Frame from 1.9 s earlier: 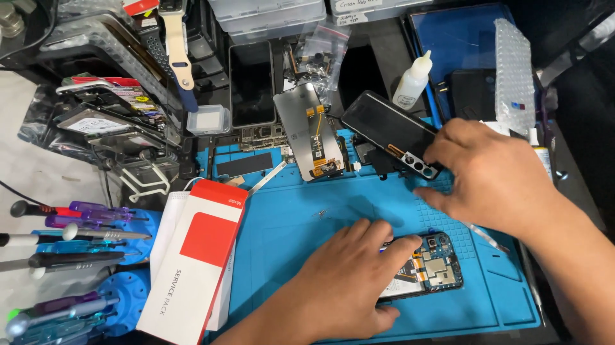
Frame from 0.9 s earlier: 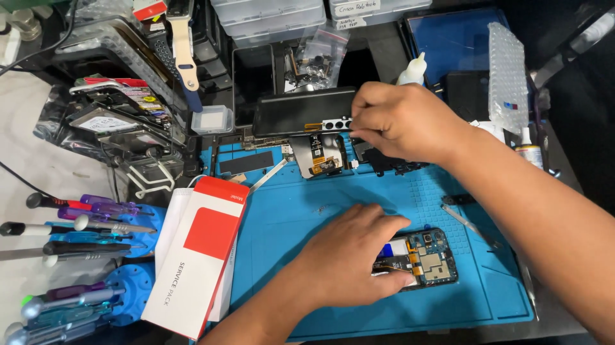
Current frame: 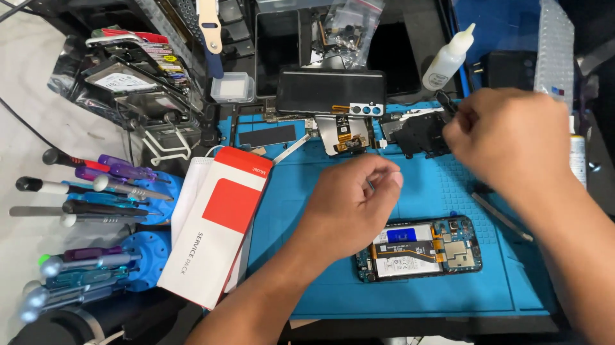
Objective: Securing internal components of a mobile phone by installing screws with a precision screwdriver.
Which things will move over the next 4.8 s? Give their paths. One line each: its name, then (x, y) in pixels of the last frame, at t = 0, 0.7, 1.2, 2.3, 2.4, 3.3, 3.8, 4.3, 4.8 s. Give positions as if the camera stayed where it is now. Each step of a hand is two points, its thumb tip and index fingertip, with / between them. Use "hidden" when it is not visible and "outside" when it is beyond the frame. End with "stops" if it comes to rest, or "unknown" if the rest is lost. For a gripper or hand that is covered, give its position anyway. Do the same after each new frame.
small black speaker cover: (446, 103) (402, 185) (365, 259) (400, 211) (396, 216) (363, 267) (363, 262) (364, 257) (364, 253)
opened phone with exposed battery: (418, 249) (418, 249) (418, 249) (418, 249) (418, 249) (418, 249) (418, 249) (400, 250) (397, 252)
left hand: (397, 178)/(401, 180) (396, 184)/(383, 219) (366, 148)/(366, 159) (372, 152)/(374, 159) (371, 162)/(374, 151) (380, 176)/(381, 155) (376, 219)/(384, 215) (373, 288)/(358, 249) (368, 283)/(365, 252)
right hand: (464, 119)/(468, 121) (410, 233)/(403, 206) (367, 291)/(372, 261) (403, 254)/(404, 210) (401, 260)/(396, 213) (370, 280)/(364, 262) (396, 253)/(406, 269) (393, 270)/(365, 260) (390, 247)/(366, 235)

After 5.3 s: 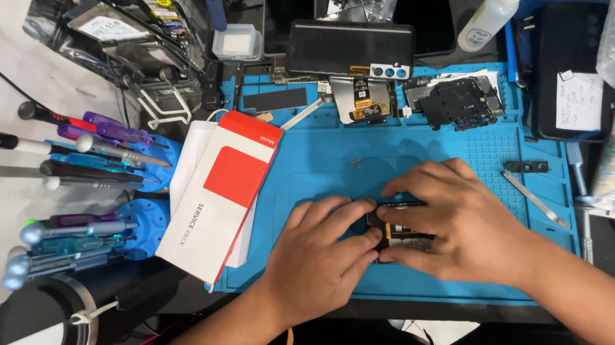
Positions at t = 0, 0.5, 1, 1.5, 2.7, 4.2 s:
opened phone with exposed battery: (413, 233) (422, 233) (447, 230) (449, 229) (421, 233) (421, 233)
silver precision screwdriver: (587, 238) (587, 238) (587, 238) (587, 238) (424, 130) (394, 182)
left hand: (375, 251)/(380, 235) (377, 253)/(375, 239) (383, 263)/(383, 235) (382, 259)/(385, 233) (383, 265)/(376, 235) (344, 216)/(344, 210)
right hand: (381, 259)/(379, 223) (377, 253)/(374, 214) outside (573, 244)/(591, 215) (422, 145)/(460, 97) (401, 198)/(428, 152)

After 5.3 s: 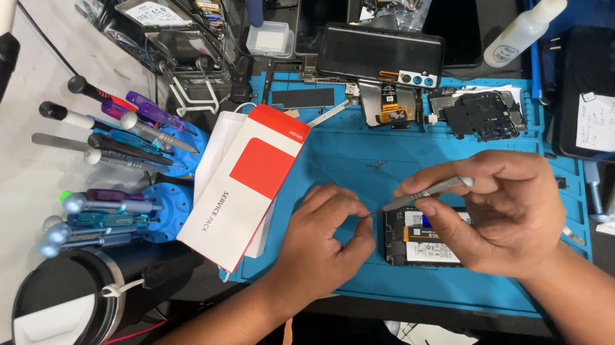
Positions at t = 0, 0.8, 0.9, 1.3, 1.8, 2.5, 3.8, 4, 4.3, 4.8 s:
silver precision screwdriver: (423, 195) (420, 204) (422, 203) (424, 203) (418, 206) (412, 204) (413, 205) (414, 206) (416, 216) (414, 205)
left hand: (367, 220)/(365, 219) (368, 224)/(366, 221) (368, 224)/(367, 221) (367, 223)/(365, 223) (371, 223)/(367, 221) (375, 232)/(386, 210) (395, 236)/(386, 208) (394, 237)/(386, 223) (401, 243)/(396, 236) (401, 244)/(398, 230)
right hand: (429, 207)/(458, 169) (427, 222)/(453, 183) (431, 219)/(457, 182) (430, 220)/(456, 181) (407, 231)/(439, 177) (412, 214)/(418, 183) (415, 211)/(408, 182) (398, 219)/(415, 191) (396, 222)/(411, 199) (414, 214)/(409, 188)

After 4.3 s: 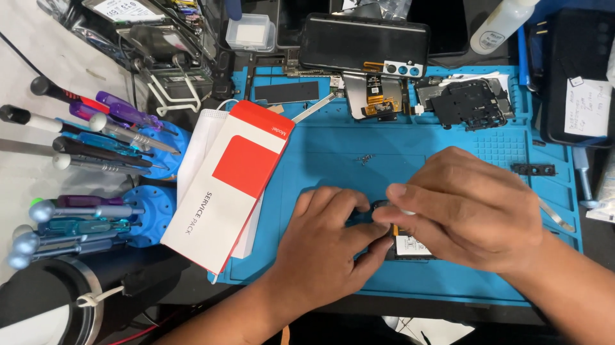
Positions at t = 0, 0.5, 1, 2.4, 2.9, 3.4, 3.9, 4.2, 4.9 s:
silver precision screwdriver: (402, 210) (399, 199) (399, 211) (425, 137) (426, 138) (433, 135) (417, 198) (410, 202) (415, 217)
left hand: (390, 238)/(385, 231) (389, 239)/(387, 225) (391, 238)/(388, 226) (366, 184)/(360, 172) (348, 174)/(352, 167) (373, 205)/(357, 207) (364, 208)/(363, 207) (364, 208)/(363, 209) (371, 216)/(371, 212)
right hand: (383, 217)/(396, 193) (400, 208)/(393, 181) (410, 206)/(394, 195) (426, 139)/(442, 103) (425, 145)/(441, 108) (430, 148)/(455, 103) (416, 217)/(432, 178) (406, 215)/(414, 185) (412, 220)/(408, 202)

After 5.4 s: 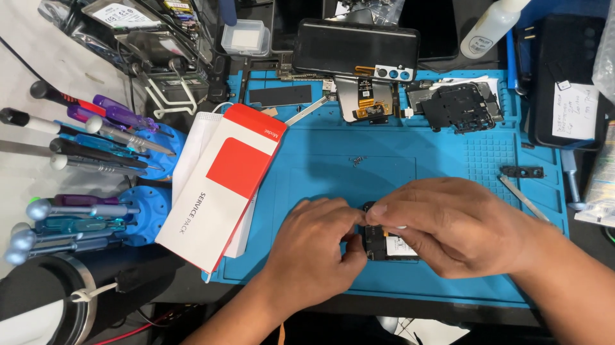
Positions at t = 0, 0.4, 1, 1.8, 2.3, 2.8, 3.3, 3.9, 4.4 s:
silver precision screwdriver: (392, 225) (393, 224) (394, 222) hidden hidden hidden hidden (425, 148) (420, 147)
left hand: (356, 241)/(363, 233) (388, 241)/(376, 219) (379, 224)/(386, 225) (382, 232)/(380, 233) (377, 230)/(380, 232) (359, 226)/(378, 215) (342, 170)/(342, 169) (338, 166)/(334, 176) (346, 178)/(336, 183)
right hand: (397, 228)/(379, 212) (377, 247)/(370, 212) (376, 241)/(382, 203) (380, 241)/(373, 225) (382, 239)/(369, 222) (391, 233)/(375, 227) (392, 229)/(374, 227) (425, 142)/(433, 121) (412, 157)/(438, 120)

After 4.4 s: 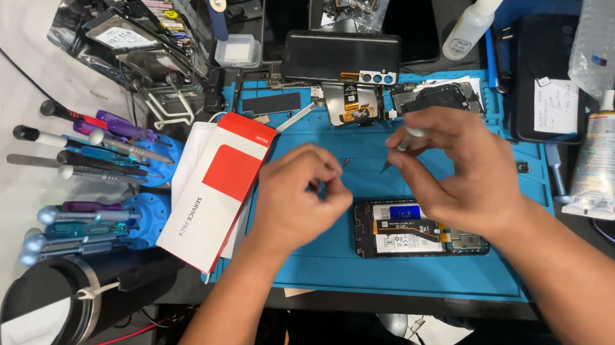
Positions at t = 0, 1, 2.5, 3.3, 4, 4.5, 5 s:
silver precision screwdriver: (402, 148) (419, 182) (377, 202) (378, 198) (379, 190) (377, 196) (402, 171)
left hand: (334, 180)/(323, 184) (357, 188)/(341, 169) (355, 214)/(369, 183) (377, 204)/(384, 199) (378, 199)/(372, 196) (383, 202)/(376, 201) (338, 164)/(342, 151)
right hand: (396, 158)/(415, 121) (416, 199)/(460, 160) (363, 220)/(368, 181) (384, 201)/(371, 184) (376, 194)/(374, 178) (375, 209)/(367, 184) (411, 165)/(407, 153)

